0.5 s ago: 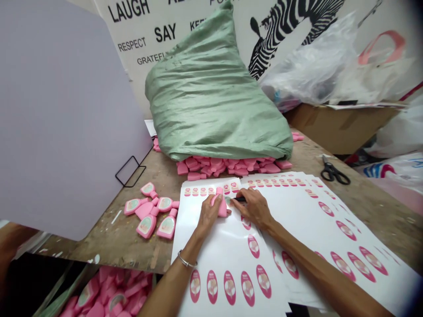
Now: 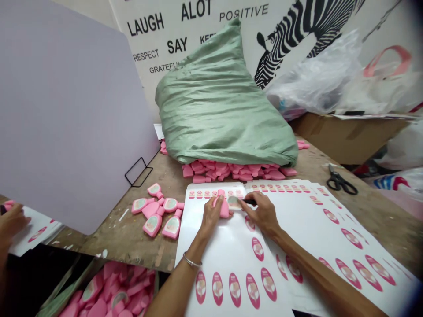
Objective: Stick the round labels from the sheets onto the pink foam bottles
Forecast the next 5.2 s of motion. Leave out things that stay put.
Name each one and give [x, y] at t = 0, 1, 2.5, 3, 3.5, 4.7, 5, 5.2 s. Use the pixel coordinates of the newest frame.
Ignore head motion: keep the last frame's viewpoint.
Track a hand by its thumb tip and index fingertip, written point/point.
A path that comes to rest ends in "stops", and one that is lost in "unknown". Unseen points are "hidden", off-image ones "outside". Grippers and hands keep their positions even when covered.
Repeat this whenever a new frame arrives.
black craft knife: [249, 202] [242, 210] hidden [212, 213] [228, 202] stops
pink foam bottle: [223, 207] [222, 208] hidden [161, 218] stops
pink foam bottle: hidden hidden hidden [200, 234] [210, 214] stops
round green label: [233, 203] [224, 209] hidden hidden hidden hidden hidden hidden
left hand: [224, 194]/[225, 200] [211, 194]/[226, 202] unknown
right hand: [241, 199]/[247, 202] [232, 208]/[233, 203] [208, 181]/[205, 178] [214, 217]/[204, 211] [227, 202]/[228, 203] stops

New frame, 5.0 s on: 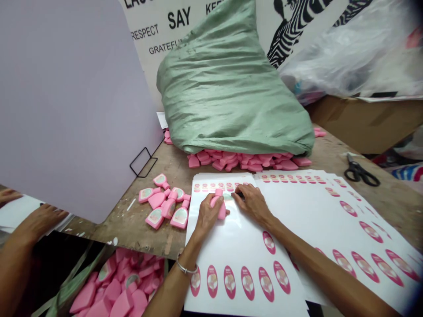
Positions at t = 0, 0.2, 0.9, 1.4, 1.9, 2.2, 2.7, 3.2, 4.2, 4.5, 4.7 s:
black craft knife: [239, 195] [240, 193] [235, 194] [248, 192] [237, 202] [238, 201] [235, 190] [272, 163] [300, 222] [397, 222] [384, 217]
pink foam bottle: [219, 206] [218, 206] [218, 206] [215, 203] [217, 205] [217, 204] [220, 222] [173, 200] [179, 199] stops
pink foam bottle: hidden hidden hidden hidden hidden hidden hidden hidden [206, 225] [214, 227] [224, 231]
round green label: [227, 197] [226, 195] [226, 197] [228, 192] [216, 204] [218, 204] [219, 221] hidden hidden hidden hidden
white label sheet: [232, 239] [232, 239] [232, 239] [232, 239] [232, 239] [232, 239] [232, 239] [232, 239] [240, 229] [324, 222] [314, 218]
left hand: [226, 195]/[221, 199] [225, 195]/[221, 199] [225, 195]/[221, 198] [210, 190]/[216, 194] [202, 188]/[219, 191] [216, 194]/[219, 191] [228, 224]/[227, 207] [174, 200]/[166, 183] [213, 220]/[210, 216] [220, 222]/[220, 220] [231, 225]/[230, 225]
right hand: [235, 193]/[237, 196] [235, 192]/[237, 194] [231, 194]/[236, 195] [236, 190]/[240, 194] [225, 200]/[223, 200] [225, 199]/[223, 200] [223, 198]/[226, 184] [269, 163]/[274, 164] [289, 217]/[293, 226] [367, 213]/[375, 216] [360, 215]/[376, 212]

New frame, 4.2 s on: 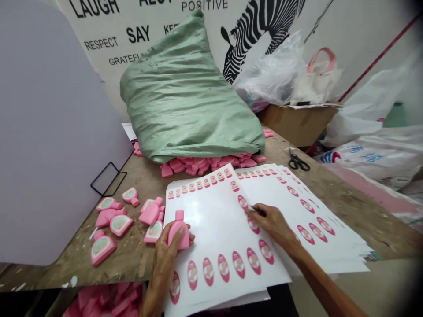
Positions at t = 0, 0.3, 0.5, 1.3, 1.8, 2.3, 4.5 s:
black craft knife: [258, 210] [319, 196] [314, 194] [240, 234] [236, 237] [239, 238] [229, 214]
pink foam bottle: [179, 233] [186, 233] [197, 235] [211, 243] [212, 243] [208, 243] [184, 222]
round green label: hidden [226, 239] [226, 239] [226, 239] [224, 239] [216, 239] [187, 224]
white label sheet: [213, 229] [278, 207] [272, 205] stops
left hand: [185, 226]/[183, 223] [191, 226]/[193, 225] [201, 227]/[203, 227] [217, 237]/[215, 233] [216, 236]/[216, 232] [193, 231]/[210, 229] [189, 215]/[189, 219]
right hand: [250, 209]/[255, 216] [302, 194]/[308, 194] [300, 195]/[309, 191] [234, 231]/[236, 234] [231, 238]/[236, 238] [225, 236]/[223, 234] [222, 198]/[217, 187]

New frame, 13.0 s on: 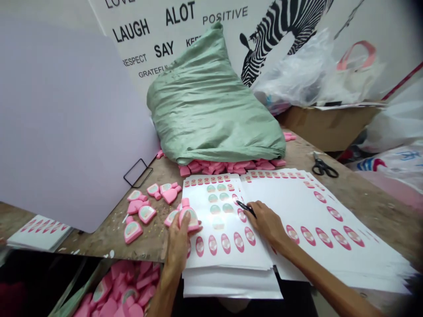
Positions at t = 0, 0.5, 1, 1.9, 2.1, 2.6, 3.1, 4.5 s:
black craft knife: [245, 207] [249, 203] [236, 218] [232, 222] [235, 222] [237, 229] [241, 222] [237, 206]
pink foam bottle: [188, 218] [191, 206] [214, 231] [215, 233] [213, 234] [213, 235] [162, 239] hidden
round green label: [189, 217] [202, 225] [216, 232] [218, 235] [216, 235] [212, 236] [166, 239] hidden
round green label: [219, 223] [219, 223] [219, 223] [219, 223] [220, 226] [217, 235] [222, 223] [218, 203]
left hand: [190, 212]/[190, 210] [194, 201]/[193, 202] [220, 228]/[219, 226] [217, 229]/[219, 227] [214, 229]/[216, 227] [200, 224]/[216, 222] [169, 233]/[166, 230] [193, 189]/[192, 187]
right hand: [247, 210]/[248, 210] [253, 205]/[252, 203] [241, 218]/[237, 219] [229, 222]/[232, 224] [231, 221]/[235, 221] [228, 232]/[227, 226] [234, 224]/[235, 217] [228, 206]/[229, 208]

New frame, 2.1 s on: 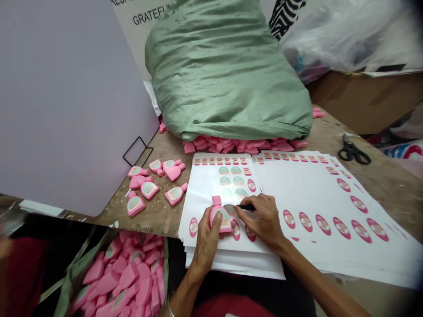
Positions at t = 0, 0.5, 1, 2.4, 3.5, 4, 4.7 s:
black craft knife: [245, 207] [250, 217] [254, 209] [251, 191] [249, 211] [247, 210] [260, 197]
pink foam bottle: [220, 218] [221, 222] [163, 221] hidden [175, 183] stops
pink foam bottle: hidden hidden hidden [192, 168] [226, 208] [225, 207] [222, 207]
round green label: [222, 218] [219, 221] [168, 218] hidden hidden hidden hidden
round green label: [229, 211] [228, 225] [233, 210] [230, 187] [226, 213] [223, 213] [218, 213]
left hand: [221, 213]/[222, 210] [206, 208]/[224, 206] [170, 214]/[168, 209] [199, 167]/[197, 166] [211, 198]/[227, 196] [210, 198]/[229, 197] [227, 213]/[228, 199]
right hand: [239, 204]/[243, 205] [238, 218]/[236, 211] [244, 209]/[245, 201] [239, 190]/[238, 191] [242, 208]/[243, 204] [240, 209]/[241, 204] [244, 198]/[248, 190]

